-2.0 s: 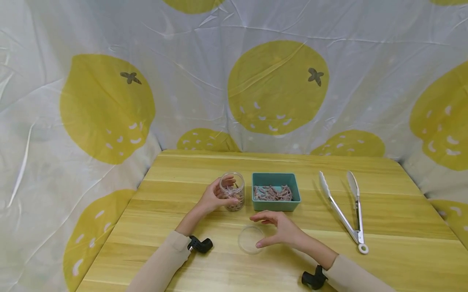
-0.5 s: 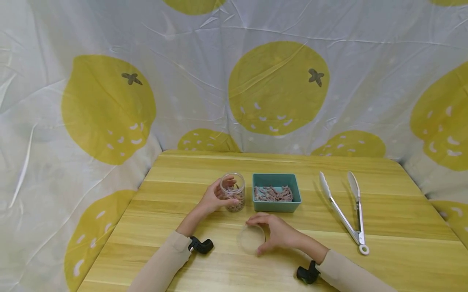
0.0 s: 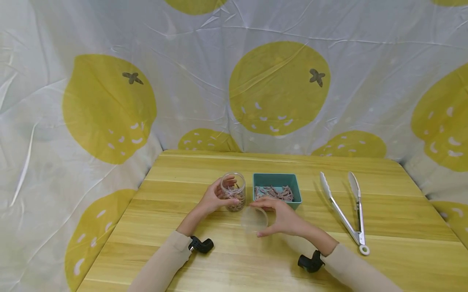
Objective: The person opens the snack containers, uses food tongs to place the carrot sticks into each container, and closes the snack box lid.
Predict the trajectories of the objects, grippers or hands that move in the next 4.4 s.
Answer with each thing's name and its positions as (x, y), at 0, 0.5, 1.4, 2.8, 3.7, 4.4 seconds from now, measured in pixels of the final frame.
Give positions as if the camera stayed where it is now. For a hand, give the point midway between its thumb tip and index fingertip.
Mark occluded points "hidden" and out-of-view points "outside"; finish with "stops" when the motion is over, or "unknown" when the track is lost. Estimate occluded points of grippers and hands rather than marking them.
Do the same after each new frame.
clear round plastic lid: (254, 221) (254, 202) (235, 182) stops
right hand: (248, 221) (247, 204) (235, 182) (226, 181) stops

